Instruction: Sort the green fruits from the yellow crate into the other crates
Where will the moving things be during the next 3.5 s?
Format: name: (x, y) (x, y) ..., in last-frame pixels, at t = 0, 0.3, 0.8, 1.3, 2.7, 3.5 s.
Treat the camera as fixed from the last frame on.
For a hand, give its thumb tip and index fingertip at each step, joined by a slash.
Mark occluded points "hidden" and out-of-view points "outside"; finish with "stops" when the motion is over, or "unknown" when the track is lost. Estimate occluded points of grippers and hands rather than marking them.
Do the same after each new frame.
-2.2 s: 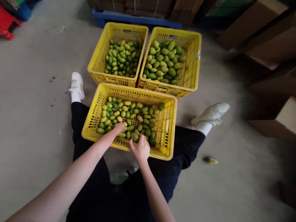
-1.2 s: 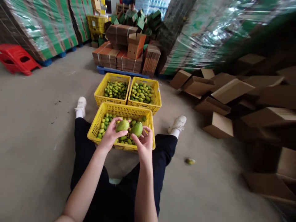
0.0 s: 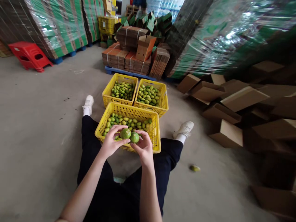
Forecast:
light green mango: (125, 133) (126, 132) (124, 132) (122, 130) (121, 138) (121, 136)
left hand: (129, 139)/(128, 127) (129, 140)/(128, 126) (127, 134)/(125, 128) (122, 130)/(121, 126) (119, 130)/(125, 130) (121, 128)/(122, 131)
right hand: (131, 142)/(138, 133) (133, 141)/(140, 132) (134, 140)/(137, 129) (131, 137)/(138, 130) (137, 134)/(134, 135) (137, 132)/(136, 133)

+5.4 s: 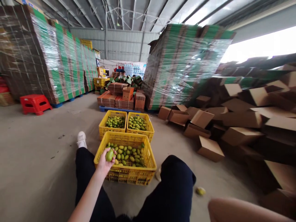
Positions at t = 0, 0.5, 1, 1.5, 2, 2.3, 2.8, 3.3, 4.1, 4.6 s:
light green mango: (110, 155) (119, 138) (119, 136) (124, 139) (124, 138) (124, 138) (124, 138) (125, 133) stops
large dark green mango: hidden hidden hidden (135, 138) (133, 138) (133, 138) (133, 138) (132, 133) (131, 130) (133, 131)
left hand: (111, 149)/(112, 150) (119, 133)/(121, 134) (120, 133)/(122, 133) (123, 135)/(127, 135) (124, 135)/(127, 135) (124, 133)/(127, 134) (123, 134)/(127, 135) (127, 133)/(125, 131) (128, 133)/(125, 128) (123, 130)/(126, 129)

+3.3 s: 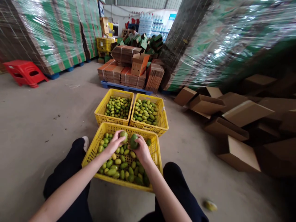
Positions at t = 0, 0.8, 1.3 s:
left hand: (125, 138)/(124, 133) (127, 141)/(124, 131) (120, 133)/(126, 130)
right hand: (134, 139)/(135, 136) (129, 140)/(134, 134) (140, 133)/(136, 132)

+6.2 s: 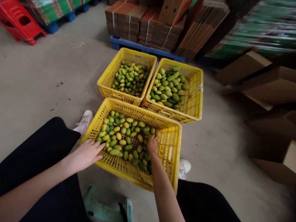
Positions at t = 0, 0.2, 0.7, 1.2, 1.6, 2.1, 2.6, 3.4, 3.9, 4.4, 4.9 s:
small bright green mango: hidden hidden hidden (142, 143) (137, 133) (132, 130) (131, 126) (124, 126) (123, 123) (121, 124) (123, 128)
large yellow-green mango: hidden hidden (139, 156) (161, 170) (155, 163) (144, 160) (146, 158) (151, 174) (139, 169) (145, 174) (142, 170)
left hand: (101, 153)/(105, 145) (100, 154)/(104, 145) (127, 168)/(138, 153) (139, 190)/(145, 167) (137, 170)/(138, 146) (124, 144)/(127, 151) (127, 159)/(127, 136) (128, 141)/(125, 145) (120, 127)/(130, 127) (124, 131)/(125, 137) (123, 130)/(129, 137)

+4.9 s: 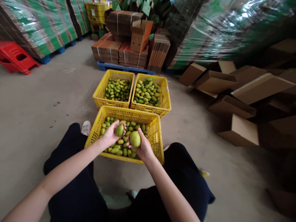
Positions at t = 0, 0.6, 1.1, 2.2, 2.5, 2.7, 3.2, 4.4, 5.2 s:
small bright green mango: (119, 130) (119, 128) (115, 129) (121, 128) (124, 129) (121, 128) (120, 124) (126, 120) (124, 118)
large yellow-green mango: (135, 139) (133, 144) (137, 141) (135, 132) (134, 132) (134, 130) (132, 126) (136, 122) (132, 121)
left hand: (120, 121)/(124, 124) (120, 120)/(123, 124) (119, 120)/(119, 124) (121, 122)/(125, 124) (121, 122)/(124, 123) (121, 123)/(124, 123) (119, 120)/(124, 121) (128, 126)/(127, 114) (127, 121)/(126, 116)
right hand: (136, 127)/(131, 134) (129, 133)/(130, 137) (136, 130)/(135, 134) (137, 123)/(134, 125) (133, 125)/(134, 125) (135, 129)/(135, 123) (134, 121)/(130, 123) (133, 127)/(139, 118) (136, 123)/(136, 120)

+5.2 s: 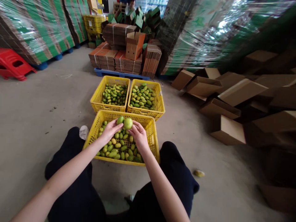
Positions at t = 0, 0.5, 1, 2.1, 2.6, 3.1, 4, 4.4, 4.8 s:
small bright green mango: (120, 121) (123, 121) (123, 121) (125, 130) (116, 184) hidden hidden hidden hidden
large yellow-green mango: (128, 123) (131, 124) (130, 124) (132, 132) (140, 141) (142, 153) hidden hidden hidden
left hand: (124, 124)/(123, 119) (123, 123)/(123, 122) (124, 124)/(125, 121) (128, 131)/(129, 127) (123, 180)/(119, 182) (106, 126)/(105, 122) (105, 148)/(106, 150) (105, 148)/(105, 150) (104, 149)/(104, 153)
right hand: (132, 125)/(132, 122) (130, 127)/(133, 124) (134, 125)/(134, 123) (131, 127)/(130, 127) (139, 133)/(139, 137) (139, 147)/(140, 149) (147, 112)/(145, 115) (132, 146)/(133, 146) (133, 144)/(134, 141)

